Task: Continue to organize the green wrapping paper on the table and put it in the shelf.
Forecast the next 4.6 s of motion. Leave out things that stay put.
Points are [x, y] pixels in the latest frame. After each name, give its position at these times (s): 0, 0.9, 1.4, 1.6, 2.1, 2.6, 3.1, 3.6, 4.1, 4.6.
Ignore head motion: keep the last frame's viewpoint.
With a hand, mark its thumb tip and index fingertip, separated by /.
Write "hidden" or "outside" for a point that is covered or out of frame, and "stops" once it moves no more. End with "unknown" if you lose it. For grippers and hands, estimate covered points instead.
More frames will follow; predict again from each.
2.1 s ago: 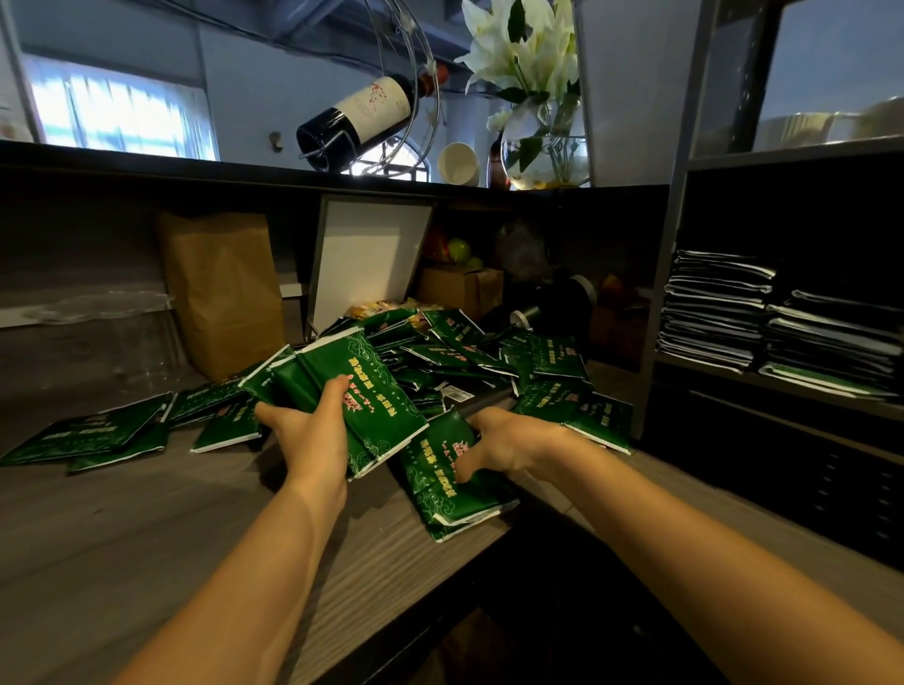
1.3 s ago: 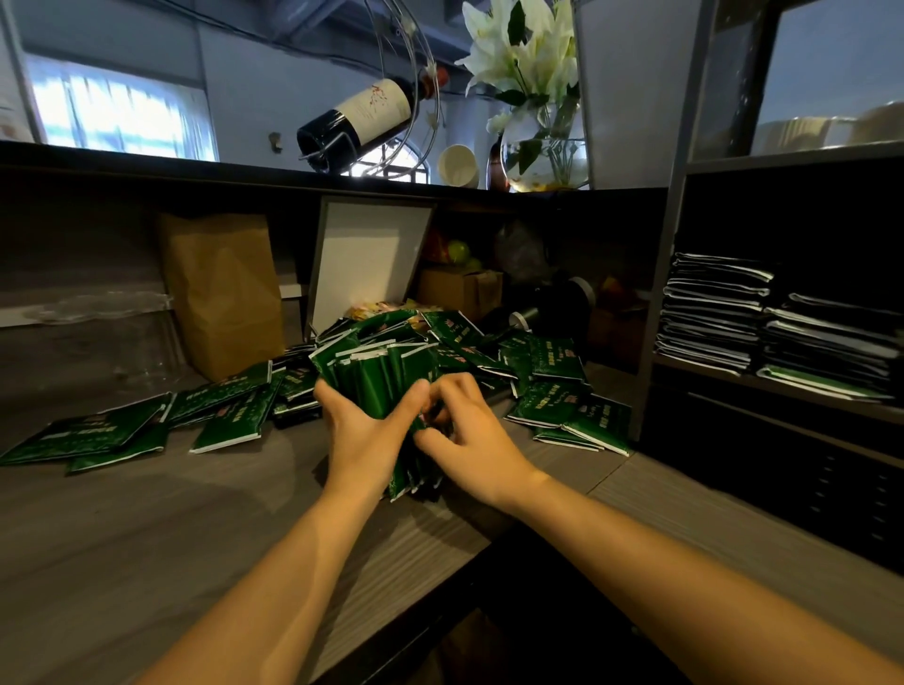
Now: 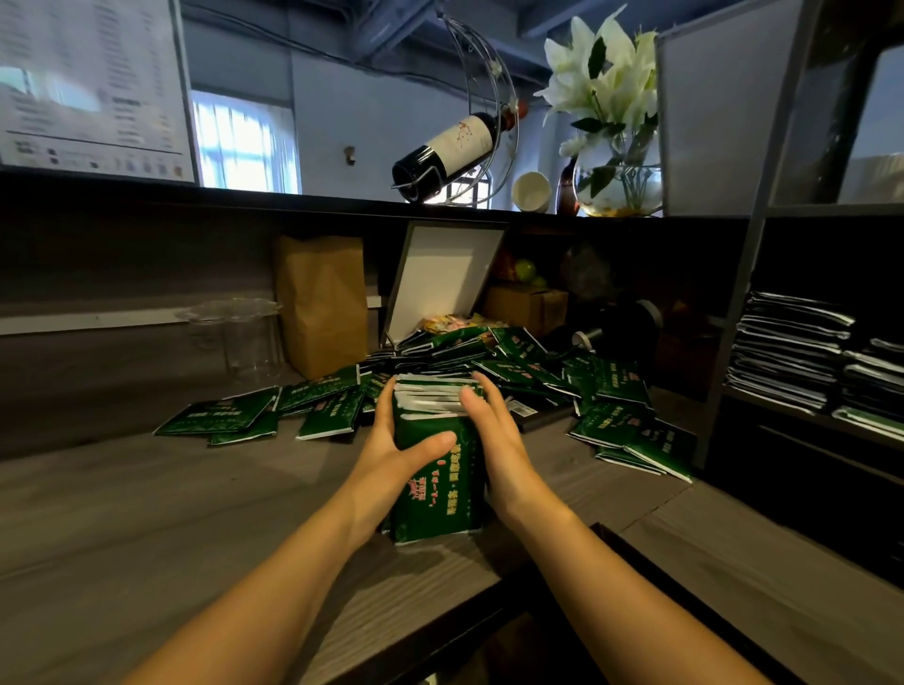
stack of green packets: [435, 459] [442, 459] [437, 455] [446, 450] [496, 407] [633, 341] [818, 258] outside [871, 166] [849, 142]
left hand: [463, 449]/[414, 372] [407, 389]/[420, 397] [449, 467]/[425, 400] [451, 449]/[429, 403] [504, 394]/[487, 379] [660, 314]/[634, 336] [865, 208]/[854, 251] outside [837, 87]/[861, 175] [837, 187]/[824, 172]
right hand: [452, 396]/[463, 368] [416, 439]/[463, 368] [413, 425]/[460, 365] [421, 408]/[463, 360] [486, 355]/[493, 343] [646, 351]/[638, 333] [851, 232]/[798, 263] outside [874, 213]/[900, 75] [837, 200]/[880, 87]

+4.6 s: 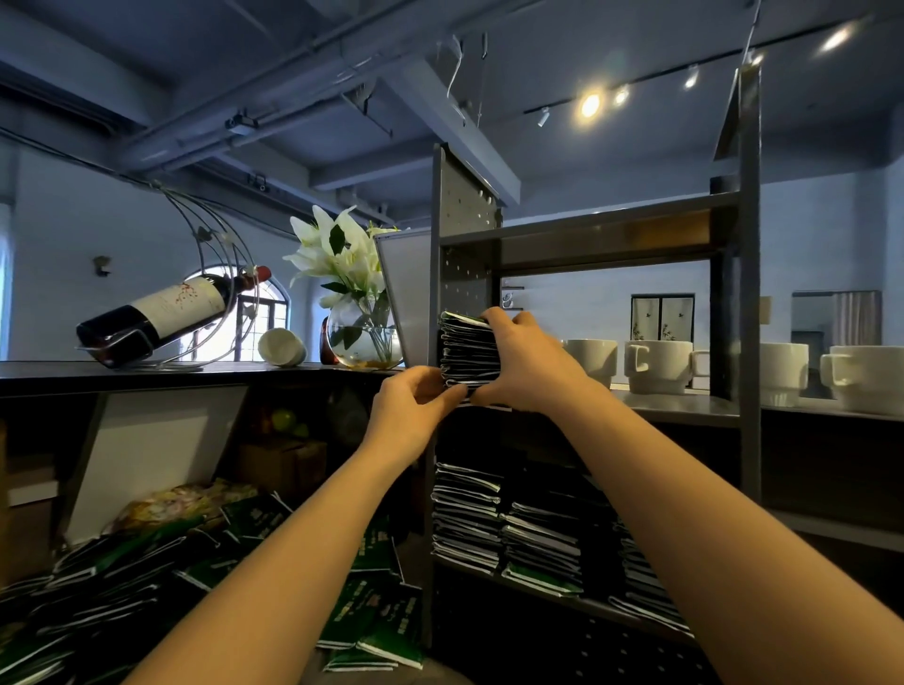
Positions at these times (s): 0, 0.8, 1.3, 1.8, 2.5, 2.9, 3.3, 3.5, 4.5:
left hand: [464, 386]/[457, 373] [451, 383]/[436, 381] [447, 376]/[441, 379] [377, 471]/[371, 471] outside/[217, 675] [216, 682]/[207, 651] [169, 667]/[128, 587] [176, 661]/[180, 551] outside/[200, 632]
right hand: [467, 395]/[478, 317] [463, 385]/[477, 307] [465, 381]/[477, 311] [405, 446]/[411, 415] [318, 669]/[334, 607] [314, 647]/[337, 599] outside/[265, 636] outside/[266, 635] outside/[267, 678]

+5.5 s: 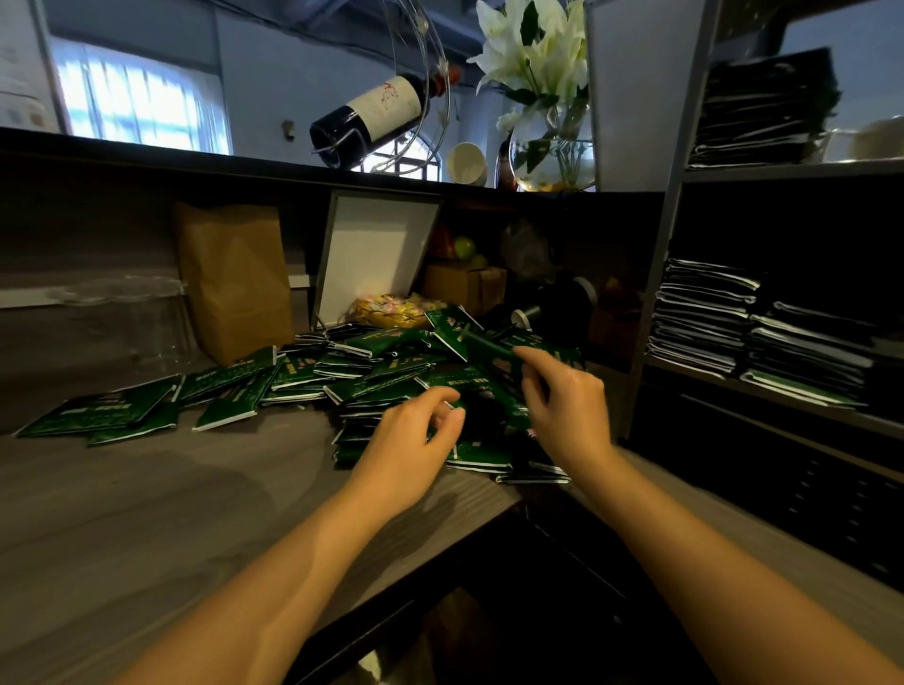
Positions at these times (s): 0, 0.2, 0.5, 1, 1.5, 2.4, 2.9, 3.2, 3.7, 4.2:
second stack of green packets: [492, 356] [426, 353] [414, 416] [411, 438] [409, 431] [394, 423] [378, 416] [377, 417] [382, 426] [387, 419]
green packet: hidden hidden hidden [547, 444] [558, 390] hidden hidden hidden hidden hidden
green packet: hidden hidden [479, 394] [479, 394] [479, 394] [473, 394] [453, 402] [469, 412] [441, 388] hidden
left hand: [462, 400]/[460, 382] [444, 355]/[453, 362] [397, 385]/[409, 377] [399, 423]/[409, 404] [400, 414]/[406, 401] [377, 396]/[376, 386] [360, 392]/[362, 383] [359, 392]/[360, 385] [363, 393]/[366, 390] [369, 381]/[362, 377]
right hand: [516, 370]/[505, 346] [453, 388]/[437, 354] [539, 389]/[533, 378] [541, 442]/[573, 413] [568, 387]/[576, 345] [508, 411]/[493, 377] [469, 413]/[468, 370] [477, 439]/[490, 378] [461, 393]/[467, 392] [465, 398]/[461, 392]

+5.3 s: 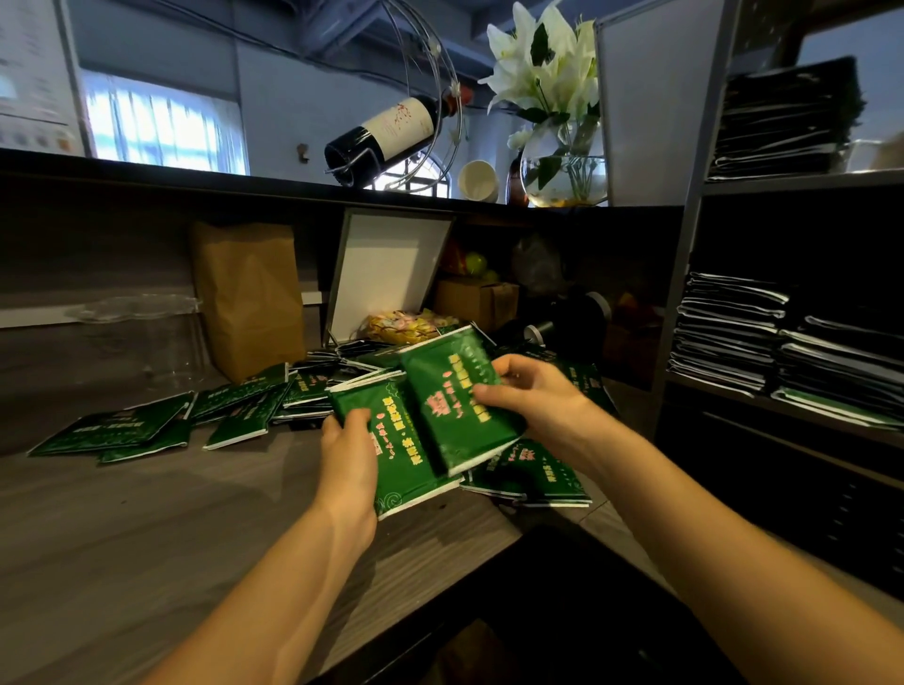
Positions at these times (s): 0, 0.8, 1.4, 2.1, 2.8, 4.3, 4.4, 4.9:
second stack of green packets: [393, 443] [400, 430] [400, 433] [419, 446] [402, 433] [417, 450] stops
green packet: hidden [468, 421] [485, 391] [423, 441] hidden hidden hidden hidden
green packet: hidden [494, 473] [494, 473] [494, 473] [500, 455] hidden hidden hidden
green packet: hidden [558, 483] [558, 483] [558, 483] [558, 483] [541, 470] [532, 474] [525, 417]
left hand: [372, 394]/[360, 397] [406, 396]/[396, 377] [391, 394]/[381, 380] [415, 406]/[403, 385] [393, 391]/[376, 380] [396, 398]/[391, 399] [404, 403]/[396, 396] [409, 409]/[394, 374]
right hand: [467, 393]/[483, 384] [480, 427]/[465, 393] [494, 371]/[489, 367] [467, 405]/[478, 411] [511, 453]/[527, 381] [530, 462]/[535, 417] [527, 469]/[519, 404] [528, 392]/[521, 352]

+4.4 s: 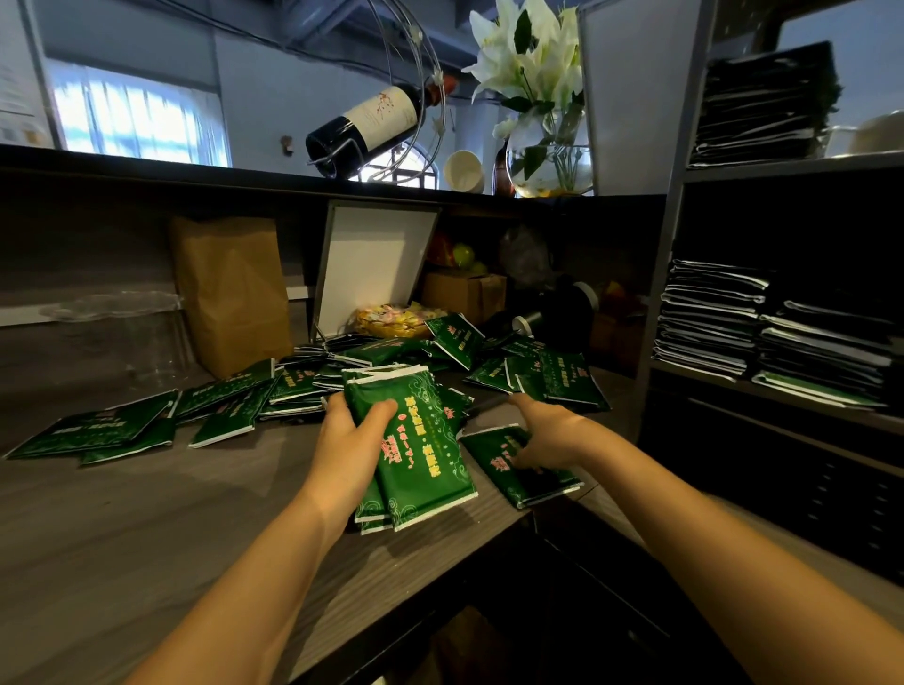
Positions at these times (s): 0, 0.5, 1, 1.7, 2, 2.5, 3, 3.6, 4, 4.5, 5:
second stack of green packets: [407, 446] [408, 443] [371, 449] [306, 448] [285, 444] [289, 453] [279, 449] [286, 451] [296, 455] [285, 455] [286, 454]
green packet: [520, 463] [512, 407] [407, 457] hidden hidden hidden hidden hidden hidden hidden hidden
green packet: hidden hidden hidden hidden [427, 415] [423, 417] [405, 453] [419, 440] [316, 459] hidden hidden
left hand: [391, 395]/[383, 389] [396, 402]/[380, 367] [356, 414]/[348, 369] [311, 429]/[275, 379] [298, 431]/[260, 374] [301, 438]/[278, 394] [294, 428]/[270, 389] [303, 435]/[269, 391] [302, 425]/[269, 389] [301, 437]/[263, 393] [295, 431]/[266, 387]
right hand: [516, 459]/[507, 394] [515, 382]/[508, 343] [412, 440]/[413, 367] [365, 405]/[370, 346] [415, 443]/[420, 383] [437, 442]/[417, 400] [426, 446]/[416, 451] [431, 423]/[439, 424] [335, 452]/[351, 449] [391, 389]/[389, 360] [393, 383]/[381, 363]

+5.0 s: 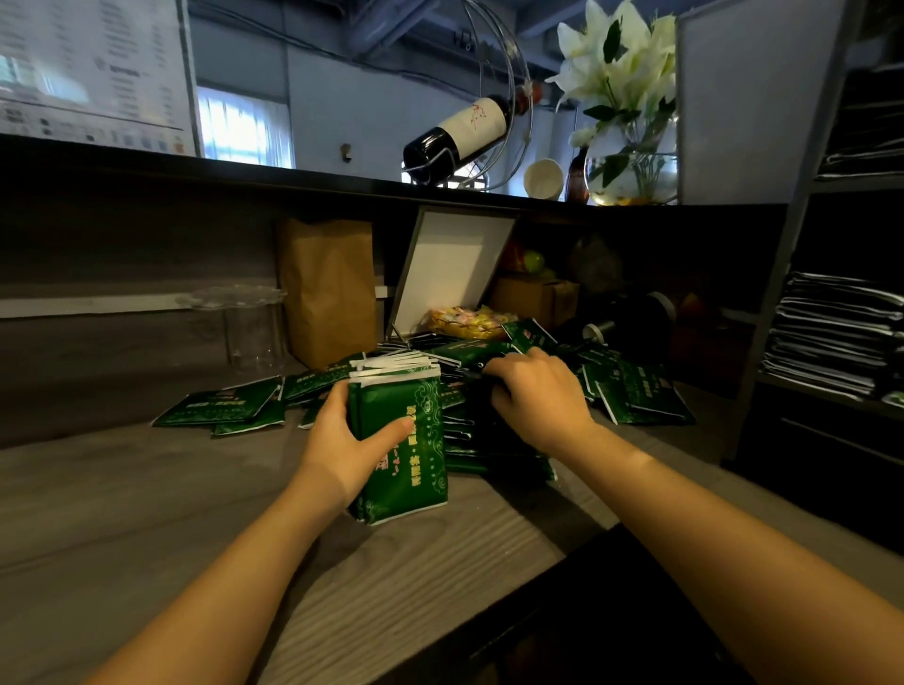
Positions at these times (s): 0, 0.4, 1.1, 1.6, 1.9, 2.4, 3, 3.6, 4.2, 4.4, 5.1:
second stack of green packets: [398, 439] [394, 436] [403, 439] [371, 421] [382, 432] [384, 435] stops
green packet: [483, 384] [481, 379] [420, 445] hidden hidden hidden hidden hidden hidden hidden hidden
green packet: hidden hidden hidden [449, 397] [455, 403] [494, 379] [396, 451] hidden hidden hidden hidden
green packet: hidden hidden hidden hidden hidden hidden [512, 403] [471, 414] [489, 390] [471, 395] [420, 438]
left hand: [409, 418]/[379, 377] [403, 412]/[362, 368] [405, 403]/[360, 364] [388, 407]/[333, 350] [400, 419]/[348, 364] [385, 415]/[356, 376] [403, 427]/[357, 374] [397, 420]/[352, 369] [402, 420]/[349, 364] [401, 421]/[350, 365] [399, 412]/[349, 361]
right hand: [494, 380]/[479, 361] [505, 405]/[505, 383] [433, 469]/[425, 442] [470, 386]/[459, 376] [455, 424]/[450, 382] [502, 367]/[488, 351] [413, 432]/[427, 423] [454, 450]/[454, 389] [537, 381]/[522, 386] [503, 419]/[496, 423] [454, 445]/[460, 446]

